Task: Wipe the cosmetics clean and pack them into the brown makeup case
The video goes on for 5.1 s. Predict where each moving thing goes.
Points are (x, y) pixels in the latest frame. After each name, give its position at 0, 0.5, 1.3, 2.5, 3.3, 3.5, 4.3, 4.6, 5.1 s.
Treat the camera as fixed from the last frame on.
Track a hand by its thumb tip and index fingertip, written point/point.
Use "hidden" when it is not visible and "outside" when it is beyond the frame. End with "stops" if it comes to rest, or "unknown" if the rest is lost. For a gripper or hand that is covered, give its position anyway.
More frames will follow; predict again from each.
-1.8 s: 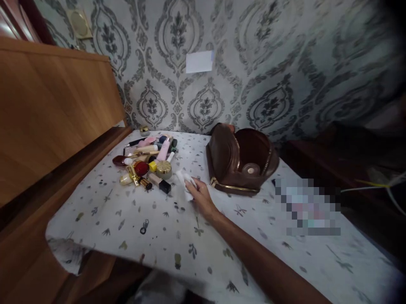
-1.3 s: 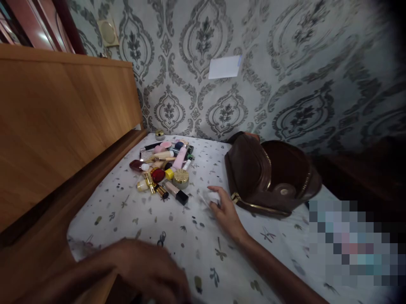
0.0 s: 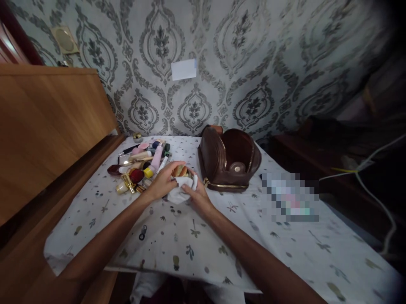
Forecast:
white wipe: (181, 189) (192, 187) (179, 179) (175, 181) (167, 179) (174, 179) (188, 181) (179, 179) (175, 183)
frosted jar with gold lid: (182, 172) (190, 172) (183, 184) (189, 177) (182, 184) (187, 182) (193, 176) (191, 178) (187, 184)
left hand: (179, 180)/(187, 164) (186, 189)/(189, 185) (181, 184)/(182, 172) (181, 184)/(182, 184) (170, 171)/(171, 181) (172, 173)/(177, 177) (180, 191)/(185, 180) (178, 183)/(179, 186) (176, 180)/(180, 184)
right hand: (182, 183)/(186, 168) (207, 167)/(188, 169) (181, 185)/(179, 175) (182, 185)/(190, 170) (174, 193)/(182, 176) (178, 186)/(186, 175) (198, 170)/(188, 171) (193, 175)/(185, 176) (187, 177)/(180, 178)

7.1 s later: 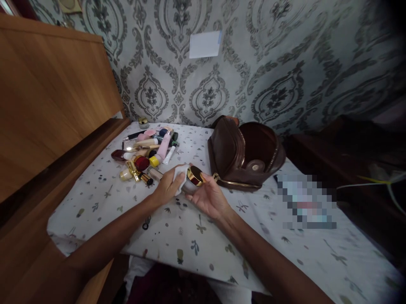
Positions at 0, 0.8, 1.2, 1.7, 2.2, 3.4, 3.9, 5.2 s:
white wipe: (180, 175) (189, 183) (186, 182) (189, 183) (188, 181) (192, 203) (186, 198) (181, 187)
frosted jar with gold lid: (193, 178) (198, 188) (199, 190) (198, 184) (196, 188) (205, 180) (205, 179) (218, 184)
left hand: (184, 172)/(191, 171) (196, 180)/(196, 178) (196, 186)/(193, 182) (195, 198)/(196, 174) (196, 182)/(189, 185) (187, 171)/(209, 203) (193, 174)/(191, 200) (186, 183)/(181, 181)
right hand: (198, 173)/(193, 168) (200, 171)/(194, 176) (201, 171)/(193, 176) (209, 167)/(194, 171) (202, 175)/(196, 181) (218, 177)/(210, 171) (214, 174)/(209, 169) (221, 166)/(216, 174)

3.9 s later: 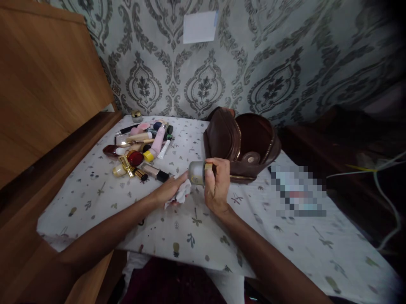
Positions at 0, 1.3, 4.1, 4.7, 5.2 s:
white wipe: (181, 193) (176, 181) (137, 114) (141, 112) (138, 107)
frosted jar with gold lid: (200, 173) (213, 177) hidden hidden hidden
left hand: (188, 168)/(186, 194) (181, 177)/(176, 175) (140, 117)/(140, 117) (145, 116)/(141, 114) (144, 109)/(140, 110)
right hand: (209, 168)/(204, 163) (216, 159)/(211, 167) unknown

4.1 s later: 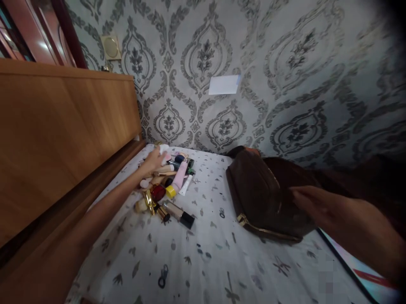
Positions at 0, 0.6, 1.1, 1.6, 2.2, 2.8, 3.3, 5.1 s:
white wipe: (164, 149) (164, 143) (163, 140) (208, 195) (222, 221) (221, 224) (211, 218) hidden
frosted jar with gold lid: (157, 146) (160, 147) (163, 147) (210, 200) (218, 224) (224, 225) (217, 225) (225, 216)
left hand: (167, 153)/(166, 152) (166, 147)/(163, 145) (169, 143)/(164, 143) (213, 198)/(216, 185) (229, 217)/(222, 204) (226, 218)/(226, 208) (219, 209)/(221, 204) unknown

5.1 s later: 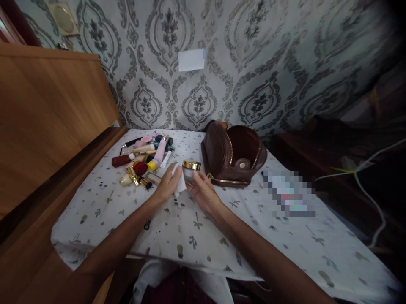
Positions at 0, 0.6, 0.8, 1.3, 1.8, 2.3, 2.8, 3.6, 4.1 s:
white wipe: hidden (181, 176) (175, 169) (178, 178) (183, 178) (186, 180) (186, 177) (172, 182) (181, 189)
frosted jar with gold lid: (191, 171) (188, 184) (180, 191) (192, 178) (190, 178) (193, 184) (198, 175) (184, 181) (210, 160)
right hand: (191, 172)/(188, 167) (181, 192)/(184, 180) (181, 197)/(182, 183) (196, 179)/(192, 175) (194, 180)/(192, 170) (197, 177)/(196, 178) (204, 171)/(200, 176) (187, 190)/(190, 174) (212, 173)/(221, 156)

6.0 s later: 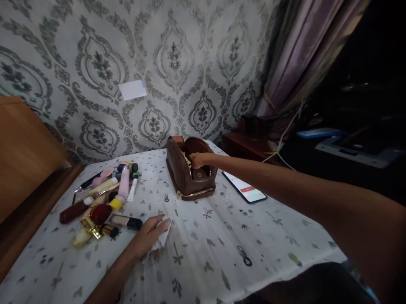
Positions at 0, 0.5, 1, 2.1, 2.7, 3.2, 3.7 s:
white wipe: (162, 236) (161, 237) (158, 240) hidden (58, 208) (63, 207) (60, 202)
foundation bottle with black cap: (126, 221) (126, 221) (126, 221) (126, 203) (122, 208) stops
left hand: (169, 218)/(169, 223) (169, 222)/(166, 234) (166, 222)/(161, 234) (123, 208)/(128, 203) (63, 201)/(66, 202) (70, 204)/(71, 205) (68, 196)/(70, 195)

